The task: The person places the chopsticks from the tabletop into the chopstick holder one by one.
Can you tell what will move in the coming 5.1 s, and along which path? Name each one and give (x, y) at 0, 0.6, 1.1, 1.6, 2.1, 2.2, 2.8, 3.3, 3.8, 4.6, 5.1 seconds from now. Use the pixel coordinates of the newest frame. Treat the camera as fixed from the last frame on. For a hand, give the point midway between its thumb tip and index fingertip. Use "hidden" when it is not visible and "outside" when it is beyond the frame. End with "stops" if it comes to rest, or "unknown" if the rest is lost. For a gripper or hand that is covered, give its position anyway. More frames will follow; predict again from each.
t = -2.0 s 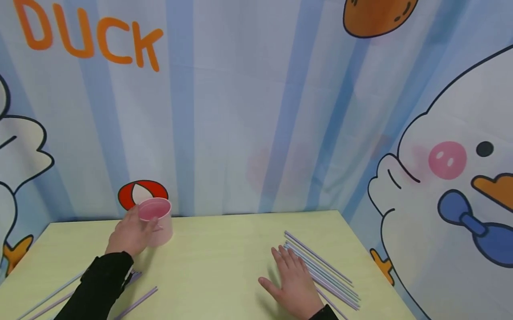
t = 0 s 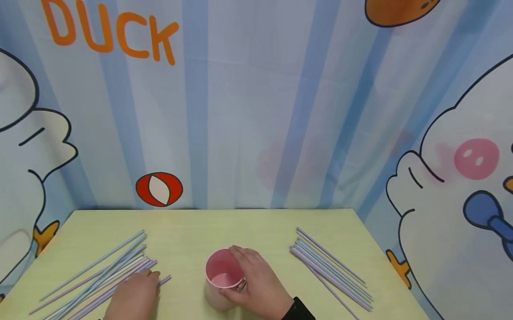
purple chopstick: (160, 284) (160, 282) (151, 249) (157, 237) (177, 218) (183, 220) (200, 229) (210, 246) (215, 256) (221, 251) (221, 251)
left hand: (169, 278) (161, 275) (165, 241) (156, 204) (171, 187) (176, 188) (197, 201) (209, 218) (211, 227) (198, 240) (150, 263)

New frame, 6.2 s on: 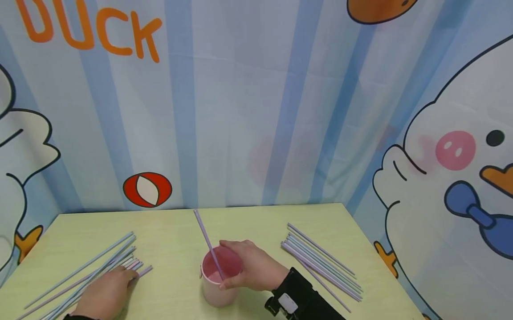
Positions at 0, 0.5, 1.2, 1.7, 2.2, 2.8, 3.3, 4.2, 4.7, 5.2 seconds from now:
purple chopstick: (138, 276) (145, 279) (137, 265) (157, 224) (178, 217) (198, 235) (204, 244) (209, 249) stops
left hand: (144, 272) (151, 266) (148, 221) (148, 190) (169, 187) (190, 204) (200, 216) (195, 232) (151, 254) (135, 271)

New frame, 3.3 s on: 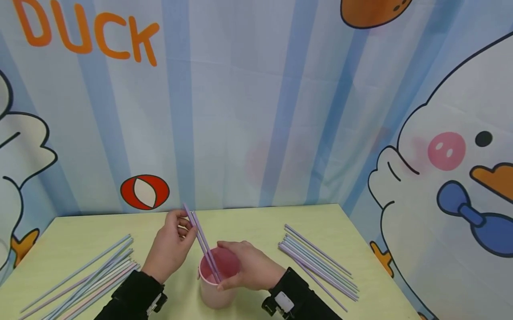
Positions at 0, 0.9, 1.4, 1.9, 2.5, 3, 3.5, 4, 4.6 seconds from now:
blue chopstick: (103, 293) (103, 293) (103, 293) (103, 293) (125, 281) (130, 286) (134, 272) (126, 267) (152, 217)
left hand: (197, 217) (193, 234) (148, 256) (133, 273) (137, 278) (143, 280) (148, 262) (148, 229) (146, 189)

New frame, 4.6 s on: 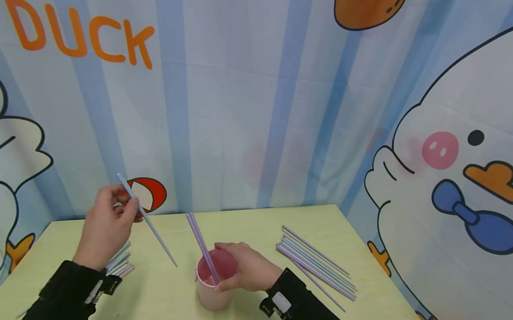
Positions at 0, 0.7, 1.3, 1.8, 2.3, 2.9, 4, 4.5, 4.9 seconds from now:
blue chopstick: (147, 220) (178, 225) (191, 240) (199, 248) (202, 253) stops
pink chopstick: (125, 273) (125, 273) (125, 273) (125, 273) (125, 273) hidden (117, 279) (128, 286) (136, 281)
left hand: (142, 192) (172, 195) (185, 210) (195, 223) (200, 231) (169, 248) (130, 280) (140, 283) (148, 268)

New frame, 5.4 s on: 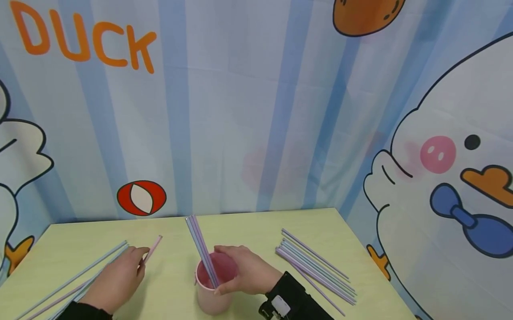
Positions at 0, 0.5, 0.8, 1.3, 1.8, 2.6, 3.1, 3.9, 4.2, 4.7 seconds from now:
pink chopstick: (143, 262) (145, 244) (150, 234) (163, 214) (180, 220) (194, 243) (198, 253) stops
left hand: (156, 253) (156, 227) (154, 207) (163, 191) (179, 195) (191, 218) (197, 231) (193, 240) (159, 253) unknown

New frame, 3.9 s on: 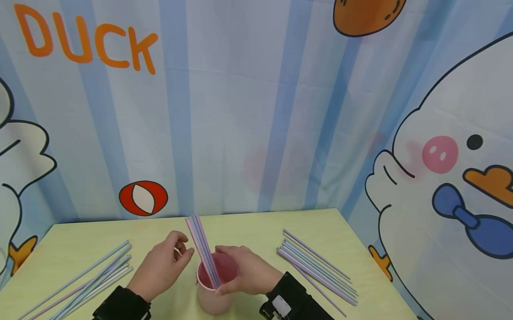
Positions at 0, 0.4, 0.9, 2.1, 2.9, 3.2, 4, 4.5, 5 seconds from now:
pale green chopstick: (98, 294) (98, 294) (98, 294) (125, 291) (145, 274) (137, 274) (161, 226) (185, 223) (200, 239)
left hand: (194, 240) (160, 253) unknown

